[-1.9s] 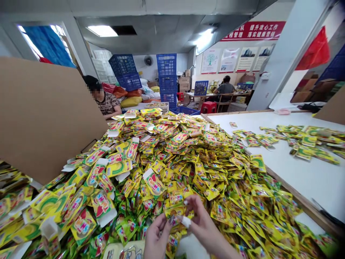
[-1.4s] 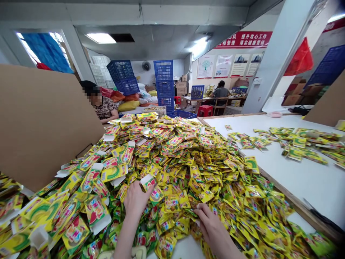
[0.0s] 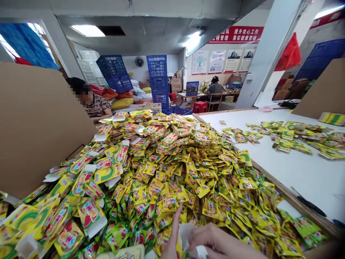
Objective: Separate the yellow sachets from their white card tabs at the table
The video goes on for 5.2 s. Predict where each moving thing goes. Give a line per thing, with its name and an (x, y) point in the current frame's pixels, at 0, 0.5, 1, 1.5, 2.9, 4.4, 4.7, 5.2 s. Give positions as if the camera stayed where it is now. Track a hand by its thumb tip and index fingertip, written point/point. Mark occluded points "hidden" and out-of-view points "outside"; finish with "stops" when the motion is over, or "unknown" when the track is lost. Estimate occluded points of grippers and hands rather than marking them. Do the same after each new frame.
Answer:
small yellow carton with white flap: (185, 239) (287, 163) hidden hidden hidden hidden hidden hidden
small yellow carton with white flap: hidden hidden hidden hidden (124, 163) (269, 160) hidden hidden
bunch of yellow sachets: hidden hidden (193, 190) (185, 201) (195, 212) hidden hidden hidden
left hand: (194, 251)/(182, 208) (165, 193)/(166, 187) (168, 178)/(170, 178) (170, 181)/(171, 178) (132, 166)/(129, 162) (153, 242)/(156, 223) (146, 234)/(149, 222) (146, 238)/(149, 222)
right hand: (195, 247)/outside (229, 175)/(228, 171) (194, 188)/(197, 192) (192, 195)/(192, 195) (192, 213)/(191, 208) unknown

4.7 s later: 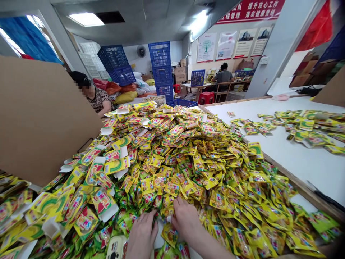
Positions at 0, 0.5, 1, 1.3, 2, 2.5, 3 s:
small yellow carton with white flap: hidden hidden hidden hidden (180, 125) (187, 191) (174, 225)
bunch of yellow sachets: hidden hidden (183, 229) (190, 224) (225, 213) (217, 226) (205, 228)
left hand: (155, 221)/(157, 211) (155, 225)/(157, 211) (165, 213)/(161, 193) (179, 213)/(175, 196) (186, 130)/(184, 126) (178, 201)/(179, 179) (183, 234)/(182, 217)
right hand: (175, 214)/(175, 209) (175, 219)/(174, 216) (189, 231)/(193, 230) (193, 229)/(200, 227) (228, 212)/(221, 205) (216, 222)/(212, 215) (205, 225)/(202, 220)

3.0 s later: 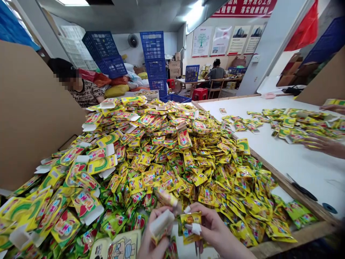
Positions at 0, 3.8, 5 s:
left hand: (170, 234)/(169, 215) outside/(198, 239) (176, 166)/(170, 156)
right hand: (191, 224)/(189, 219) outside (192, 168)/(193, 156)

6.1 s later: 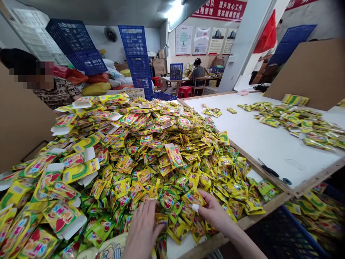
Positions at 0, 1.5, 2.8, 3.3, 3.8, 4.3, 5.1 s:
small yellow carton with white flap: (133, 254) (133, 254) (133, 254) (133, 254) (158, 240) (163, 251) (248, 139)
bunch of yellow sachets: (194, 199) (172, 188) (189, 191) (191, 196) (175, 204) hidden hidden
left hand: (162, 222)/(162, 205) (163, 192)/(165, 189) (141, 244)/(148, 236) (144, 246)/(145, 246) (180, 241)/(178, 225) outside/(183, 233) (156, 217)/(150, 205)
right hand: (192, 205)/(190, 195) (178, 193)/(174, 190) (194, 195)/(186, 193) (194, 199)/(192, 189) (176, 209)/(176, 200) (182, 244)/(166, 252) (239, 173)/(235, 159)

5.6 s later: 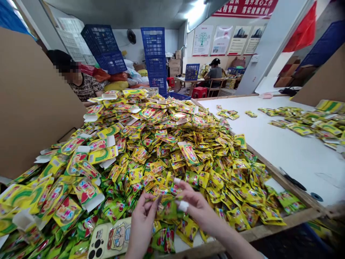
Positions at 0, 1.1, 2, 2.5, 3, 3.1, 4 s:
small yellow carton with white flap: (188, 153) (174, 193) (186, 229) (285, 132) hidden hidden hidden
bunch of yellow and green sachets: (169, 206) (211, 185) hidden hidden hidden hidden hidden
left hand: (158, 199)/(155, 201) (177, 190)/(178, 186) outside/(199, 226) (178, 188)/(172, 185) (158, 166)/(154, 167) (160, 167)/(159, 170) (174, 149)/(177, 140)
right hand: (180, 200)/(178, 200) (213, 189)/(210, 183) (203, 234)/(190, 243) (222, 177)/(220, 163) (207, 179)/(200, 177) (201, 180)/(196, 182) (205, 179)/(203, 179)

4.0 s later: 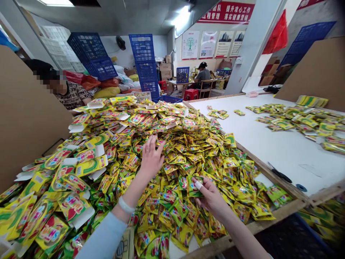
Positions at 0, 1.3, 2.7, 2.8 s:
small yellow carton with white flap: (156, 145) (170, 224) (181, 236) (183, 237)
bunch of yellow and green sachets: (195, 186) (174, 215) hidden hidden
left hand: (164, 154)/(167, 144) (189, 237)/(182, 218) outside/(195, 232) outside/(191, 211)
right hand: (195, 183)/(193, 182) (185, 216)/(170, 221) (191, 244)/(184, 253) (194, 231)/(191, 241)

